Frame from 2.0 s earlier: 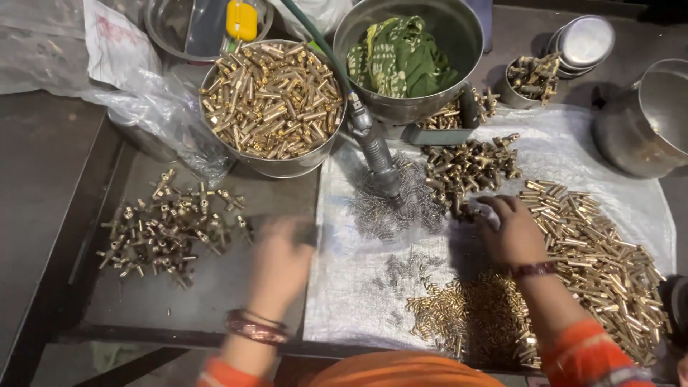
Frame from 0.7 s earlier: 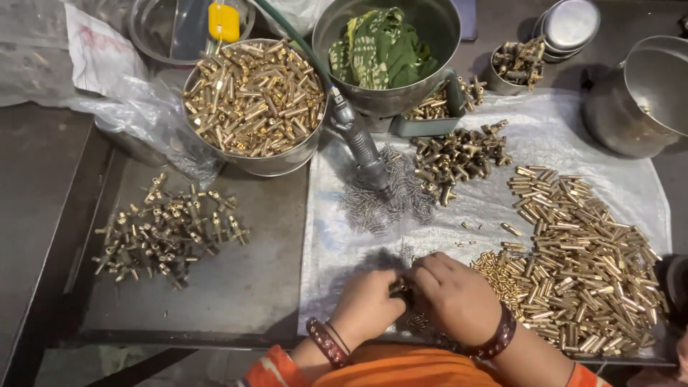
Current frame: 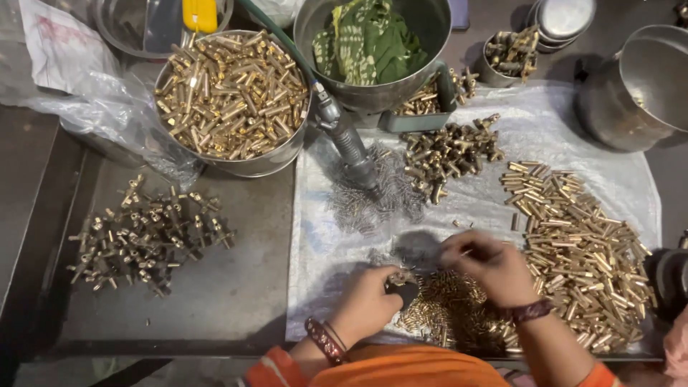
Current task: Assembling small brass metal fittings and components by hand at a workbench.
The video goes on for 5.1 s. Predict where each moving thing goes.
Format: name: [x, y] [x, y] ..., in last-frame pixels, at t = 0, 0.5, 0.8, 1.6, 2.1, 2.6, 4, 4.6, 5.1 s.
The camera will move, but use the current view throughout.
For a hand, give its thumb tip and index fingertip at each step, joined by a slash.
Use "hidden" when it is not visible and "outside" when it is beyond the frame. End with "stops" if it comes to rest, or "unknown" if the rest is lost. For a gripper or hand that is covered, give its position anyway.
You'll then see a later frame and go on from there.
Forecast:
brass valve body: [400, 277] [406, 293] [395, 307] [396, 293] [390, 302] [398, 313] hidden hidden hidden
brass valve body: hidden hidden hidden hidden hidden hidden [447, 239] [404, 276] [338, 281]
heap of dark brass valve bodies: [451, 154] [451, 154] [451, 154] [451, 154] [451, 154] [446, 161] [423, 201] stops
left hand: [397, 300]/[404, 274] [405, 310]/[414, 301] [406, 283]/[411, 301] [395, 264]/[404, 296] [393, 262]/[401, 275] [402, 283]/[406, 300] [368, 294]/[386, 283] [376, 298]/[378, 260] [339, 297]/[347, 288]
right hand: [451, 259]/[447, 247] [421, 285]/[414, 280] [448, 257]/[443, 241] [420, 285]/[412, 269] [405, 290]/[407, 280] [467, 175]/[474, 161] [465, 248]/[464, 230] [422, 273]/[420, 255] [382, 311]/[389, 297]

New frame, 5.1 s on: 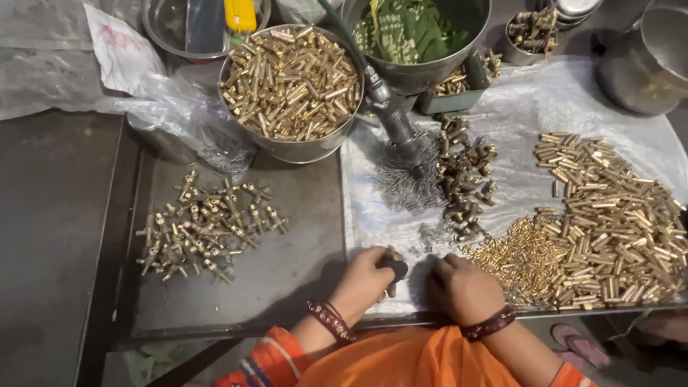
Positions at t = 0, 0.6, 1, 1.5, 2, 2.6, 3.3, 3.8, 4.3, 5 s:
brass valve body: [388, 259] [379, 250] [393, 244] [400, 278] [397, 263] [380, 236] [408, 261] [419, 269] [394, 296] [382, 279]
left hand: [392, 274]/[398, 265] [385, 266]/[392, 252] [398, 254]/[410, 235] [396, 291]/[408, 273] [402, 272]/[402, 261] [389, 255]/[402, 235] [412, 277]/[424, 263] [408, 288]/[424, 269] [416, 274]/[419, 290] [389, 250]/[400, 270]
right hand: [431, 285]/[435, 271] [438, 298]/[442, 284] [451, 300]/[448, 283] [423, 284]/[422, 273] [419, 262]/[414, 252] [420, 262]/[392, 219] [548, 187]/[562, 181] [447, 256]/[440, 246] [425, 288]/[421, 265] [492, 245]/[487, 237]

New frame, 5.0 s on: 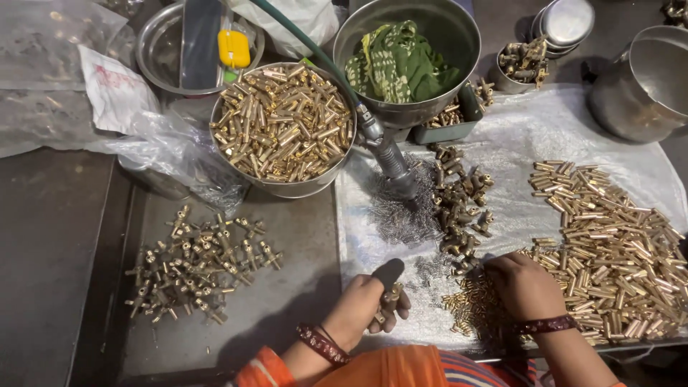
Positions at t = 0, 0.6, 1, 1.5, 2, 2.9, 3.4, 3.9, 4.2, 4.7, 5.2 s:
brass valve body: [387, 301] [378, 296] [379, 297] [368, 293] [365, 293] [397, 290] [408, 300] [402, 299] [402, 300] [397, 301] [391, 299]
brass valve body: [384, 314] [375, 307] [376, 308] [364, 305] [360, 306] [390, 304] [402, 315] [395, 317] [395, 320] [393, 317] [387, 313]
left hand: [390, 283]/[402, 304] [381, 266]/[391, 296] [384, 265]/[392, 295] [369, 264]/[377, 295] [362, 270]/[378, 291] [389, 245]/[409, 285] [402, 269]/[418, 282] [396, 273]/[412, 287] [392, 278]/[412, 288] [390, 276]/[414, 287] [384, 265]/[398, 285]
right hand: [494, 273]/[488, 265] [544, 255]/[546, 246] [490, 283]/[482, 288] [520, 262]/[518, 252] [498, 269]/[492, 259] [429, 298]/[429, 286] [427, 301]/[429, 285] [421, 304]/[425, 291] [423, 307]/[423, 290] [444, 299]/[449, 293] [418, 300]/[411, 284]

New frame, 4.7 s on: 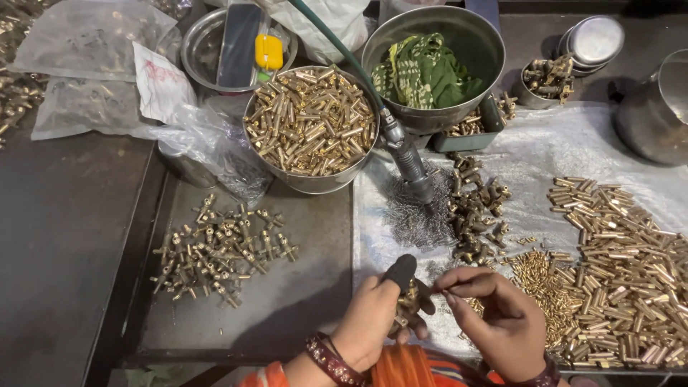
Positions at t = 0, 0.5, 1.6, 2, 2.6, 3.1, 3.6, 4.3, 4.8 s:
brass valve body: [406, 302] [401, 299] [433, 320] [441, 310] [438, 314] [430, 324] [426, 316] [423, 320] [410, 306]
brass valve body: [401, 317] [396, 313] [424, 340] [428, 331] [427, 332] [417, 346] [418, 333] [412, 342] [400, 313]
left hand: [401, 277]/[424, 291] [396, 266]/[408, 287] [432, 292]/[444, 319] [442, 274]/[461, 290] [438, 275]/[461, 294] [438, 285]/[448, 315] [429, 274]/[448, 296] [425, 271]/[435, 309] [416, 282]/[427, 298]
right hand: [453, 304]/[458, 297] [426, 302]/[421, 286] [448, 298]/[446, 279] [453, 295]/[448, 294] [449, 301]/[445, 298] [445, 307]/[447, 313] [438, 302]/[437, 298] [436, 316]/[438, 318] [449, 325]/[436, 306]

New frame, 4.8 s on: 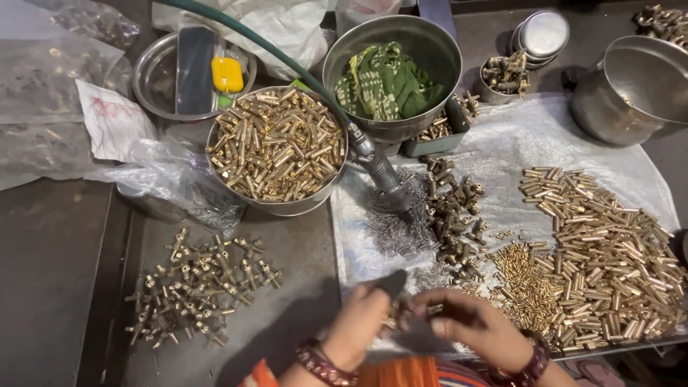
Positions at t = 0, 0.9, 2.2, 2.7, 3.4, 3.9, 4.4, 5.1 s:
brass valve body: hidden hidden hidden hidden [403, 225] [430, 282] [443, 282] [429, 287]
left hand: [400, 288]/[413, 302] [270, 302]/[253, 268] unknown
right hand: [437, 327]/[422, 309] [453, 337]/[444, 340] [600, 357]/[589, 332] unknown

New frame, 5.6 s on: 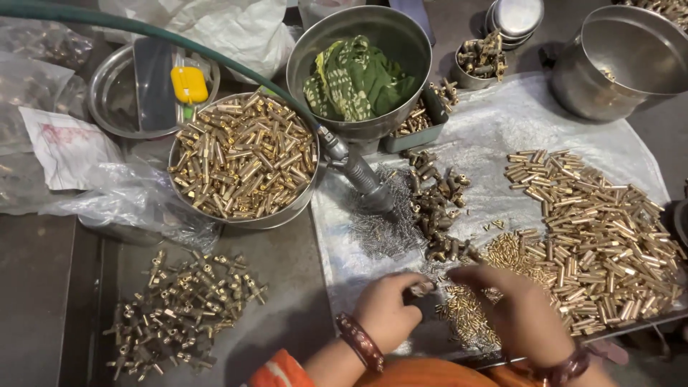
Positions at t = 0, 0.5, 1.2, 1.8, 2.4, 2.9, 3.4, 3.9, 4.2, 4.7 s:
brass valve body: [421, 288] [415, 291] [417, 299] [405, 308] [396, 290] [398, 311] [401, 329] hidden hidden hidden
brass valve body: hidden hidden hidden hidden hidden hidden [445, 259] [403, 287] [406, 298] [403, 302]
left hand: [414, 308]/[425, 285] [422, 313]/[431, 293] [409, 322]/[420, 298] [416, 295]/[420, 312] [394, 274]/[409, 295] [398, 279]/[407, 299] [409, 306]/[419, 290] [404, 303]/[412, 292] [411, 316]/[418, 292] [412, 316]/[425, 304]
right hand: [467, 282]/[457, 265] [509, 257]/[502, 236] [441, 296]/[434, 284] [475, 237]/[471, 227] [453, 263]/[448, 251] [413, 311]/[413, 301] [467, 259]/[464, 244] [461, 264]/[461, 252] [426, 305]/[425, 291] [511, 240]/[524, 238]

